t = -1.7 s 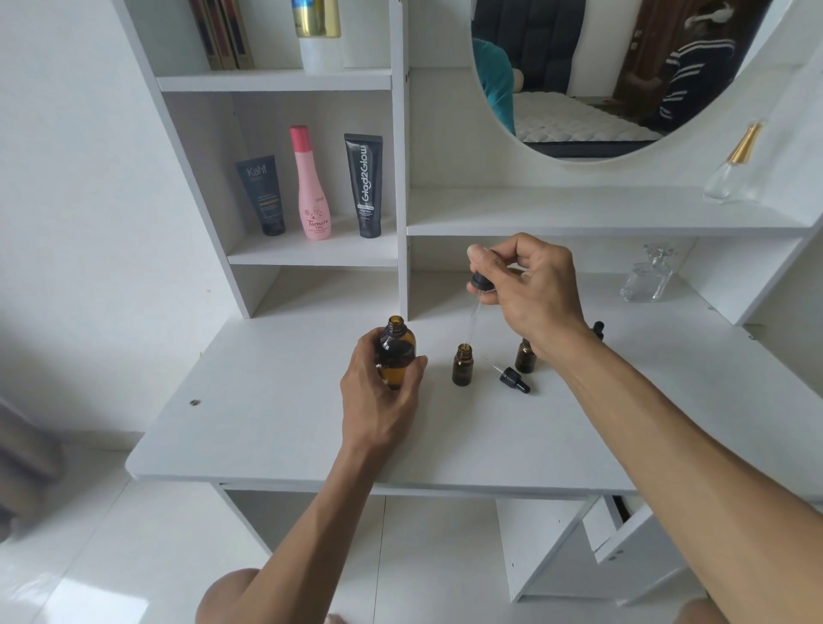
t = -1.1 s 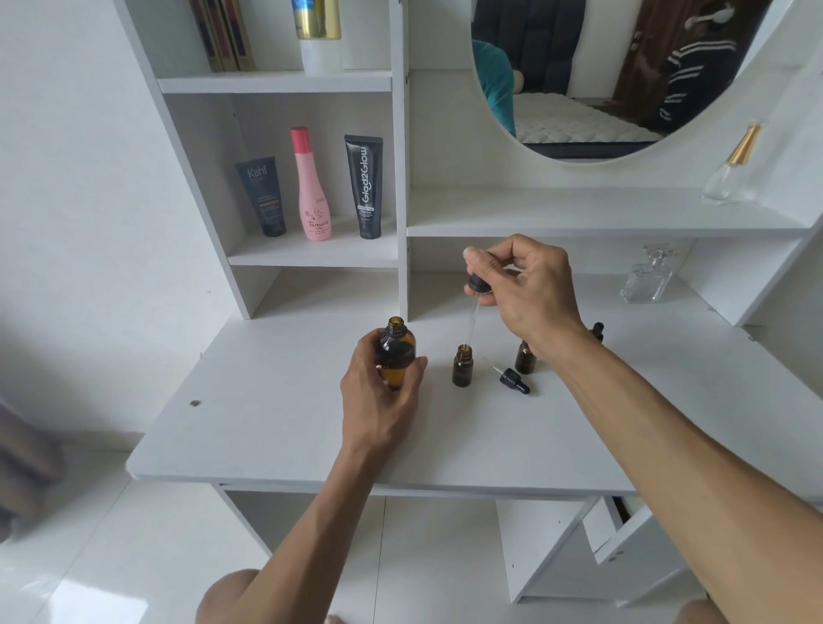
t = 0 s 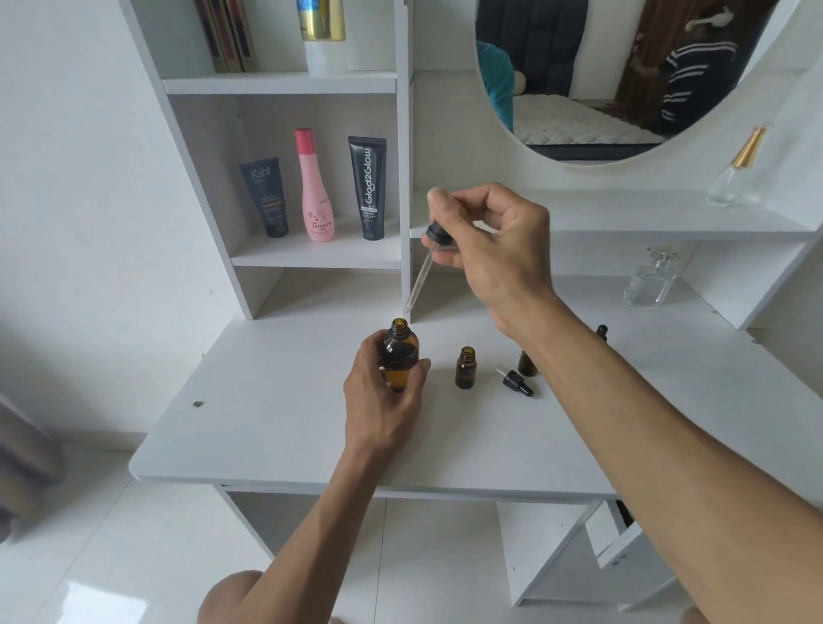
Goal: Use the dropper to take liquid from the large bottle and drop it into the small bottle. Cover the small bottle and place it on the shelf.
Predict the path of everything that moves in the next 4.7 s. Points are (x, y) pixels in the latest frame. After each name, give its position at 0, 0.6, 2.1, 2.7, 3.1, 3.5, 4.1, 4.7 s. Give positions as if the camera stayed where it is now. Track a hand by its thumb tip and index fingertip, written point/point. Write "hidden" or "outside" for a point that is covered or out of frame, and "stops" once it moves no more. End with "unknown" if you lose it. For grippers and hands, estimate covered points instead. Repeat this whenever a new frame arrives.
large glass dropper with black cap: (437, 239) (402, 313) (400, 323) stops
small black dropper cap: (514, 381) (514, 381) (514, 381) (516, 384) (527, 345) (515, 337) (484, 344) (482, 354)
left hand: (421, 362)/(398, 336) (423, 361)/(399, 336) (423, 371)/(370, 326) (478, 377)/(451, 331) (473, 377)/(455, 338) (480, 379)/(461, 341) (484, 379)/(475, 366) (486, 378)/(476, 366)
right hand: (435, 194)/(444, 212) (386, 288)/(396, 295) (487, 290)/(489, 297) (504, 380)/(507, 369) (503, 346)/(513, 335) (499, 347)/(495, 331) (481, 356)/(469, 335) (478, 360)/(467, 339)

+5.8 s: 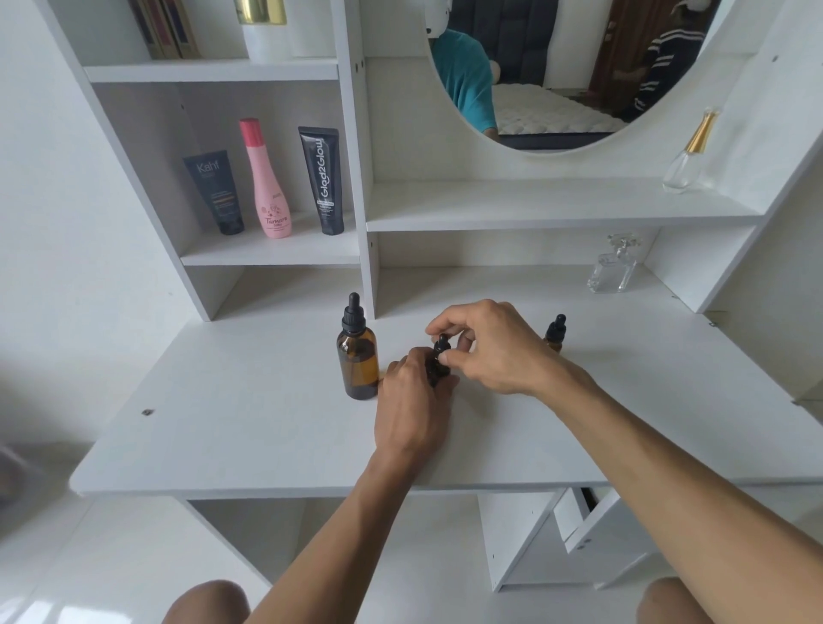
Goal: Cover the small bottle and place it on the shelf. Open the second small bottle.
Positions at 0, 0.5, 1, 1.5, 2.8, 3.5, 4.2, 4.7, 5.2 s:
small amber glass bottle: (436, 368) (436, 369) (436, 369) (436, 369) (415, 182) (399, 193) stops
small black dropper cap: (440, 349) (441, 347) (441, 347) (443, 348) (420, 143) (399, 158) stops
small amber glass bottle: (493, 351) (493, 351) (493, 351) (493, 351) (493, 351) (493, 351) (493, 351) (491, 351) (457, 370)
small black dropper cap: (497, 329) (497, 329) (497, 329) (497, 329) (497, 329) (497, 329) (497, 329) (496, 327) (464, 340)
left hand: (449, 372)/(439, 359) (448, 371)/(438, 361) (448, 371)/(438, 360) (448, 370)/(438, 363) (461, 369)/(432, 333) (461, 370)/(432, 333) (462, 369)/(432, 334) (463, 370)/(435, 337) (466, 381)/(452, 357)
right hand: (439, 356)/(428, 331) (434, 353)/(432, 331) (437, 354)/(430, 331) (438, 361)/(435, 349) (412, 150)/(416, 136) (393, 169)/(400, 157) (480, 221)/(485, 197) (490, 338)/(490, 313) (456, 348)/(453, 325)

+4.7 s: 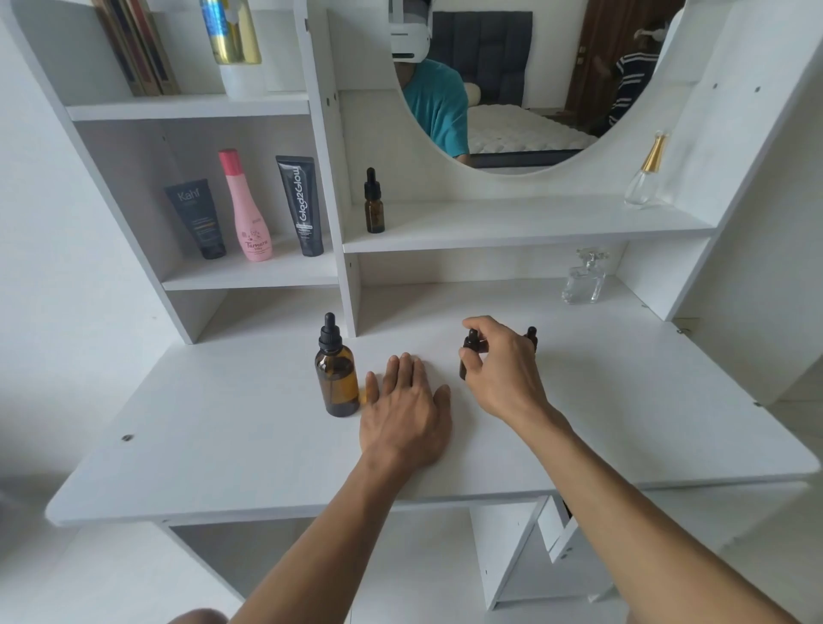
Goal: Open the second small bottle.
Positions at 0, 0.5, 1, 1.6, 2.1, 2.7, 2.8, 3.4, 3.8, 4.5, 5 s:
small amber glass bottle: (467, 364) (433, 384) (422, 396) (420, 395) (419, 395) (420, 396) (419, 397) (420, 397) (423, 391) stops
small black dropper cap: (472, 341) (439, 355) (425, 370) (424, 369) (422, 369) (422, 370) (422, 370) (423, 370) (459, 319) (471, 371) (470, 372)
left hand: (440, 384)/(414, 353) (442, 394)/(429, 371) (429, 398)/(425, 385) (429, 392)/(423, 395) (432, 391)/(419, 398) (432, 390)/(422, 397) (431, 390)/(420, 397) (431, 391)/(422, 395) (434, 395)/(424, 387) (433, 393)/(421, 379) (439, 394)/(423, 380)
right hand: (466, 352)/(465, 327) (431, 363)/(428, 340) (417, 379)/(419, 352) (421, 375)/(414, 357) (416, 378)/(409, 350) (420, 380)/(409, 347) (415, 381)/(410, 349) (415, 380)/(412, 355) (447, 327)/(451, 314) (463, 374)/(470, 349) (455, 381)/(472, 348)

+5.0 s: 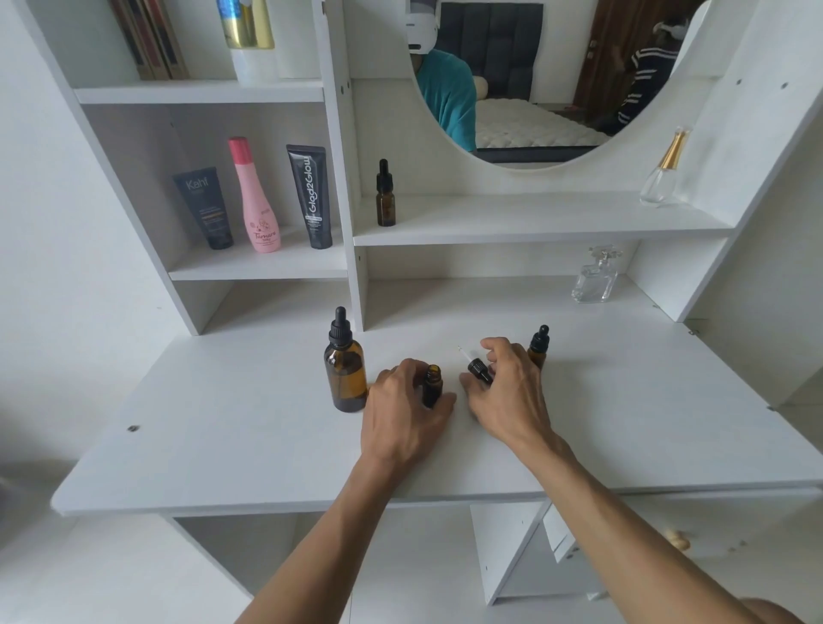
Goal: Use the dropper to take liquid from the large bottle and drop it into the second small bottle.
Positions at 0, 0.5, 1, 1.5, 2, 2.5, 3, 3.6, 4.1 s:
large glass dropper with black cap: (341, 332) (341, 332) (340, 333) (338, 287) (335, 288) (337, 314) (342, 283) (396, 256) (451, 295)
left hand: (448, 391)/(432, 376) (411, 406)/(390, 395) (365, 368)/(332, 342) (365, 366)/(342, 342) stops
right hand: (464, 378)/(481, 345) (416, 340)/(418, 317) (327, 317)/(335, 312) (328, 263)/(327, 265) (323, 259)/(328, 275) (323, 288)/(330, 302) (333, 254)/(337, 258) (395, 220)/(390, 228) (447, 262)/(446, 270)

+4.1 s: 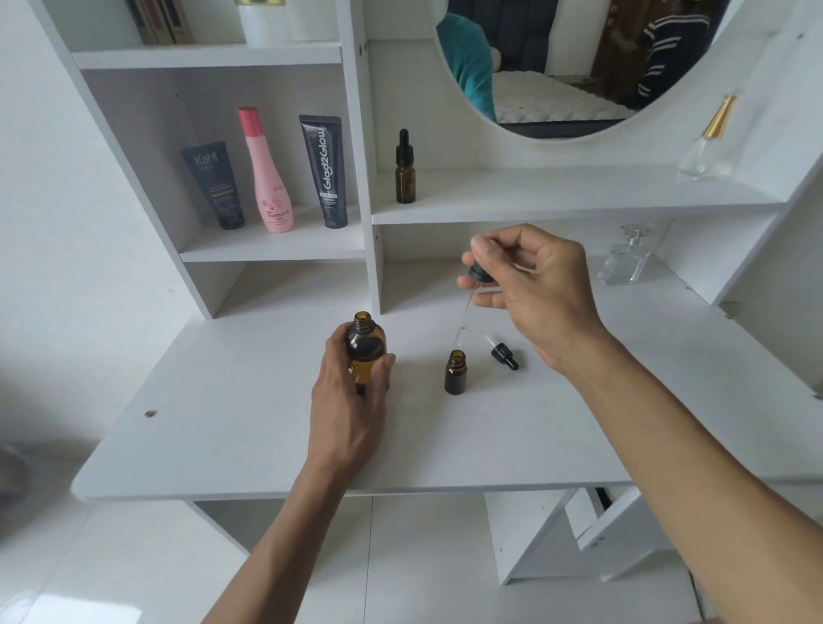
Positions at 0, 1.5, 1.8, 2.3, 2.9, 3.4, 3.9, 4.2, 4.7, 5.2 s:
large glass dropper with black cap: (480, 277) (466, 292) (467, 289) (467, 285) (469, 284) (467, 287) (392, 232) (369, 238) (357, 267) (361, 299)
right hand: (478, 241)/(476, 249) (454, 255)/(462, 274) (456, 249)/(464, 271) (458, 245)/(466, 268) (461, 244)/(468, 267) (456, 251)/(463, 267) (386, 187)/(392, 203) (354, 197)/(364, 213) (338, 231)/(350, 248) (341, 269)/(355, 284)

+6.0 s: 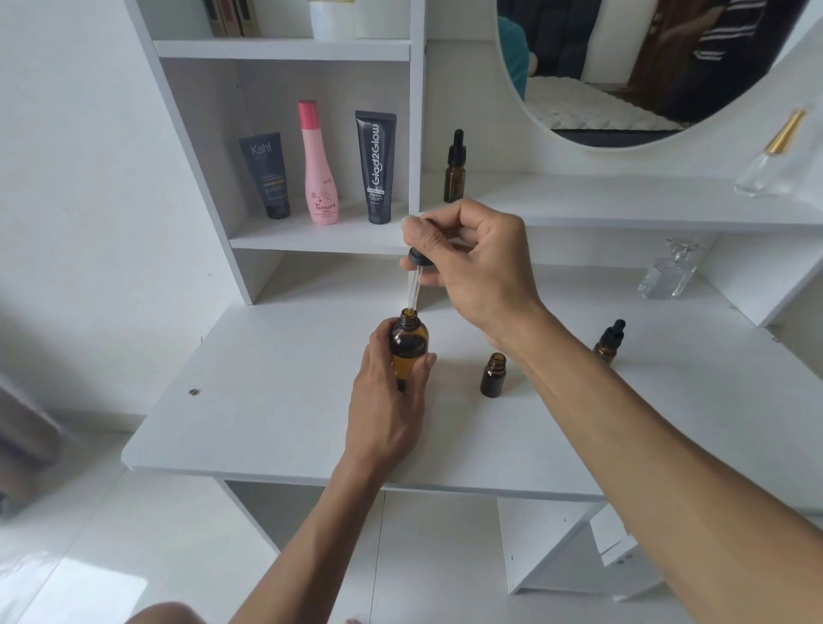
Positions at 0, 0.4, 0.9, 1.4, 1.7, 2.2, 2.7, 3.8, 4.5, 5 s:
large glass dropper with black cap: (420, 259) (433, 242) (496, 240) (537, 281) (532, 289) (527, 291) (523, 292) (522, 290) (521, 273) (442, 230)
right hand: (408, 225)/(416, 234) (424, 203)/(430, 217) (498, 192)/(498, 212) (539, 240)/(540, 258) (532, 250)/(533, 266) (526, 253)/(527, 269) (519, 254)/(524, 275) (514, 248)/(524, 271) (519, 228)/(525, 252) (434, 184)/(446, 203)

